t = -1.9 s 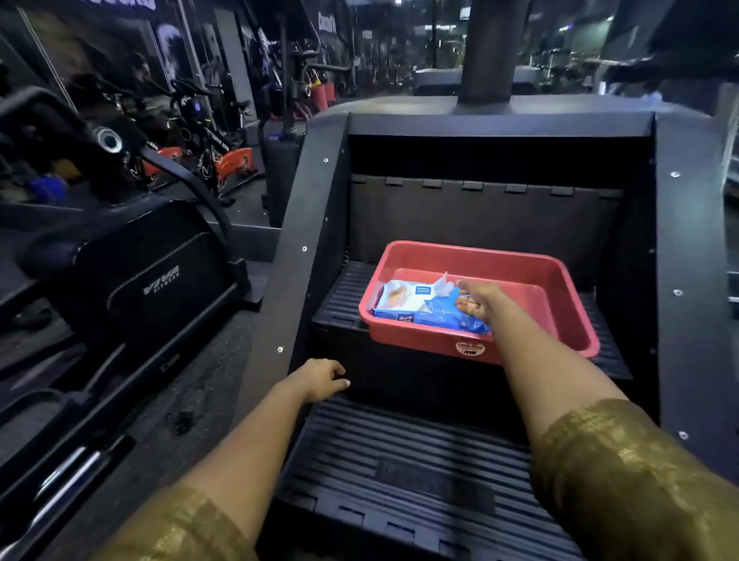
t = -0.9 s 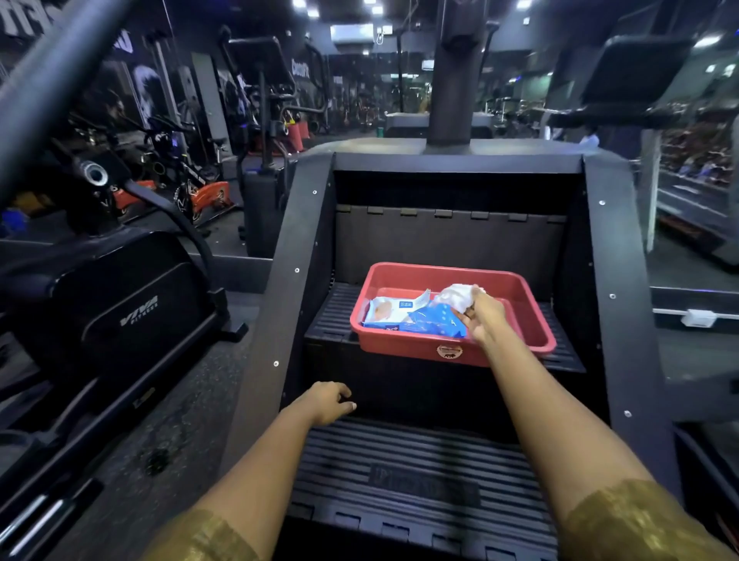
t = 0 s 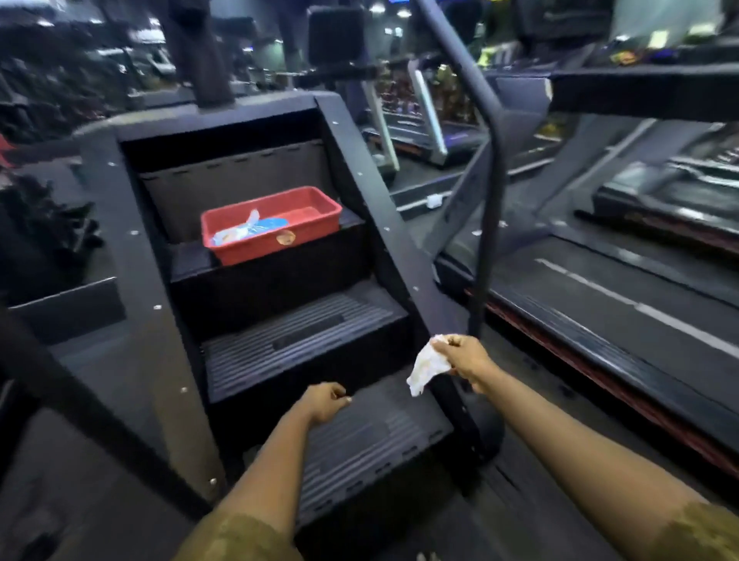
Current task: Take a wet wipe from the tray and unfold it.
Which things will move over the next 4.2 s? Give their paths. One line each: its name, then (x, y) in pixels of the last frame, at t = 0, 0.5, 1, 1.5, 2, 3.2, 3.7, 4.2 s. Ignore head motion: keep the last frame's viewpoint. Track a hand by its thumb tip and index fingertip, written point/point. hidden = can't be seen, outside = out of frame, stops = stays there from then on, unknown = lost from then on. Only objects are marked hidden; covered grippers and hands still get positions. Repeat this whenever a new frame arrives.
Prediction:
white wet wipe: (428, 364) (719, 503) outside (660, 296) (550, 217) (485, 135) (485, 146) (491, 140)
left hand: (346, 391)/(340, 386) (562, 469)/(547, 455) (736, 456)/(707, 438) (585, 324)/(572, 318) (522, 237)/(509, 234) (488, 129)/(491, 140) (486, 135)/(491, 142) (492, 139)/(495, 137)
right hand: (425, 337)/(425, 343) (729, 477)/(726, 486) outside (657, 283)/(655, 287) (550, 209)/(549, 212) (499, 125)/(499, 130) (497, 141)/(502, 141) (496, 140)/(499, 127)

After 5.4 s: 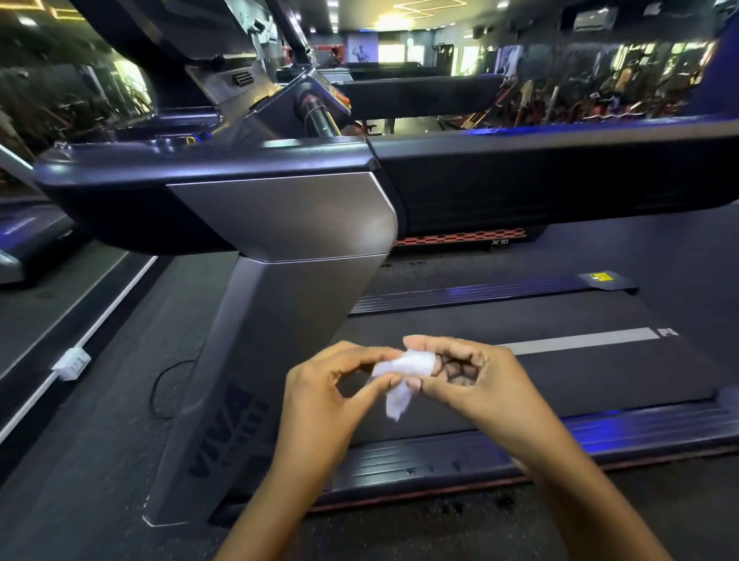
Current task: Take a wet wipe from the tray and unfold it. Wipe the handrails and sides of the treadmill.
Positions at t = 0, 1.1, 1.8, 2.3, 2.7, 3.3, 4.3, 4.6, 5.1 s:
white wet wipe: (403, 372) (509, 128) (520, 131) (526, 136) (450, 150) (437, 172) (541, 213) (481, 203) (607, 163)
left hand: (402, 376)/(403, 352) (358, 187)/(374, 132) (360, 185)/(378, 134) (383, 186)/(406, 140) (382, 184)/(404, 142) (381, 187)/(408, 138) (398, 196)/(430, 143) (437, 185)/(476, 121) (458, 187)/(494, 130)
right hand: (405, 386)/(399, 345) (521, 138)/(511, 93) (545, 149)/(517, 120) (561, 154)/(519, 128) (469, 173)/(444, 148) (463, 197)/(452, 163) (538, 234)/(551, 205) (483, 222)/(488, 193) (607, 187)/(613, 156)

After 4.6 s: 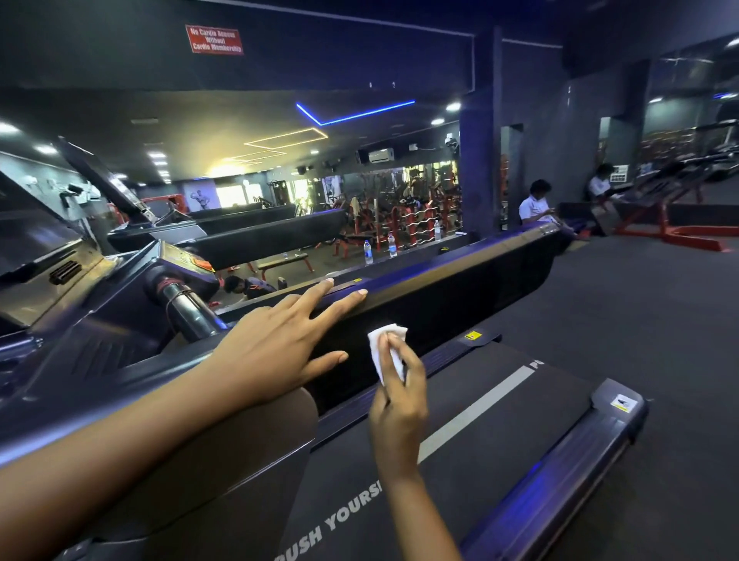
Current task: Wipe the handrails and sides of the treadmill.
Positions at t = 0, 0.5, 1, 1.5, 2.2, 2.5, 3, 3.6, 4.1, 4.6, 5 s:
white wet wipe: (387, 349) (466, 285) (476, 254) (453, 256) (477, 257) (456, 286) (500, 289) (508, 305) (485, 288) (483, 299) (535, 285)
left hand: (347, 356)/(360, 286) (363, 344)/(374, 285) (362, 343)/(373, 284) (378, 341)/(389, 278) (399, 331)/(411, 272) (397, 333)/(408, 272) (404, 342)/(420, 274) (443, 323)/(465, 258) (450, 320)/(464, 258) stops
right hand: (397, 367)/(388, 337) (475, 304)/(468, 280) (493, 269)/(475, 247) (477, 264)/(445, 251) (493, 276)/(476, 252) (482, 298)/(467, 278) (503, 307)/(501, 282) (512, 322)/(506, 299) (502, 294)/(489, 279) (510, 304)/(493, 287) (536, 303)/(535, 278)

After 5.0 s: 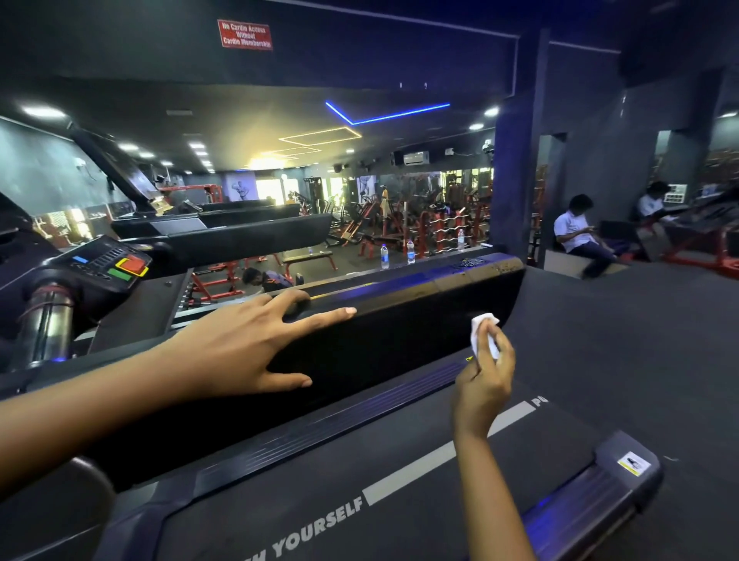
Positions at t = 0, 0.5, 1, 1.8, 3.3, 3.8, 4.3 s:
white wet wipe: (484, 334) (445, 286) (394, 286) (467, 267) (509, 294) (520, 304) (488, 316)
left hand: (320, 379)/(355, 302) (349, 374)/(379, 297) (348, 376)/(381, 298) (387, 350)/(419, 282) (414, 346)/(447, 278) stops
right hand: (482, 358)/(485, 326) (474, 309)/(458, 280) (421, 291)/(388, 276) (487, 275)/(454, 260) (519, 315)/(518, 287) (523, 336)/(524, 302) (492, 333)/(493, 309)

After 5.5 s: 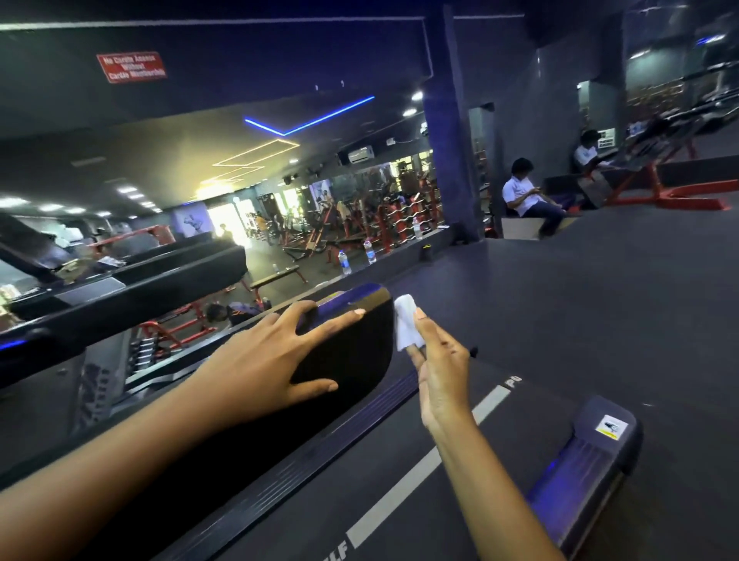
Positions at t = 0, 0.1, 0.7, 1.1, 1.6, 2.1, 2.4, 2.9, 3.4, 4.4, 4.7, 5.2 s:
white wet wipe: (405, 323) (401, 309) (401, 334) (391, 331) (373, 397) (203, 530) (244, 486) outside outside outside (116, 541) (151, 437)
left hand: (347, 387)/(360, 304) (349, 385)/(363, 302) (346, 381)/(354, 308) (344, 380)/(352, 307) (325, 396)/(344, 313) (80, 544)/(133, 432) outside outside outside outside outside outside
right hand: (414, 316)/(407, 309) (405, 305)/(399, 296) (402, 347)/(399, 324) (386, 350)/(389, 324) (366, 404)/(386, 382) (207, 540)/(232, 505) (230, 508)/(253, 472) outside outside outside outside/(120, 535) (151, 485)/(154, 437)

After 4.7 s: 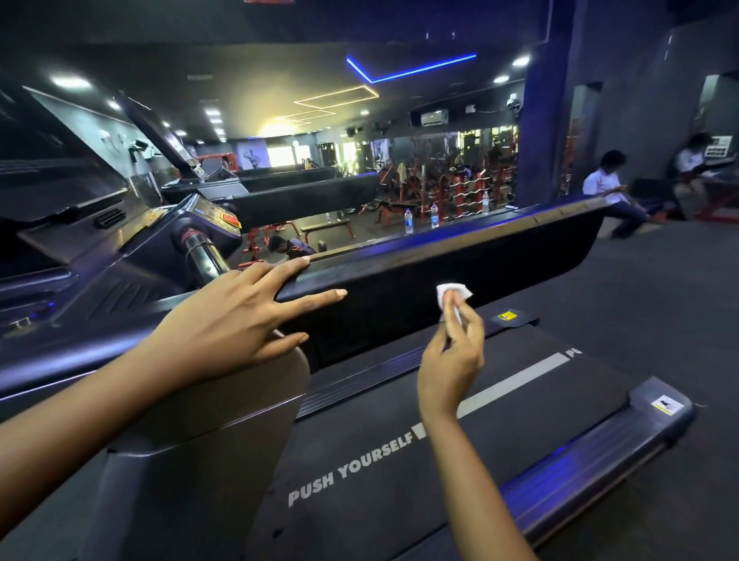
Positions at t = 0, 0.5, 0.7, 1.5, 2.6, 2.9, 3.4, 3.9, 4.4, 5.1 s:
white wet wipe: (453, 296) (485, 241) (430, 255) (479, 243) (591, 188) (563, 200) (573, 246) (702, 320) (685, 293) (619, 219)
left hand: (308, 328)/(338, 281) (328, 323)/(354, 269) (328, 325)/(353, 271) (408, 297)/(429, 251) (475, 271)/(501, 218) (496, 265)/(525, 215) (511, 261)/(526, 208) (676, 347)/(657, 314) (695, 323)/(660, 297) (628, 240)/(585, 198)
right hand: (448, 320)/(454, 294) (480, 269)/(485, 243) (430, 283)/(425, 252) (480, 268)/(473, 240) (604, 219)/(581, 188) (589, 223)/(562, 200) (588, 258)/(570, 235) (725, 334)/(702, 313) (702, 305)/(684, 288) (619, 225)/(617, 206)

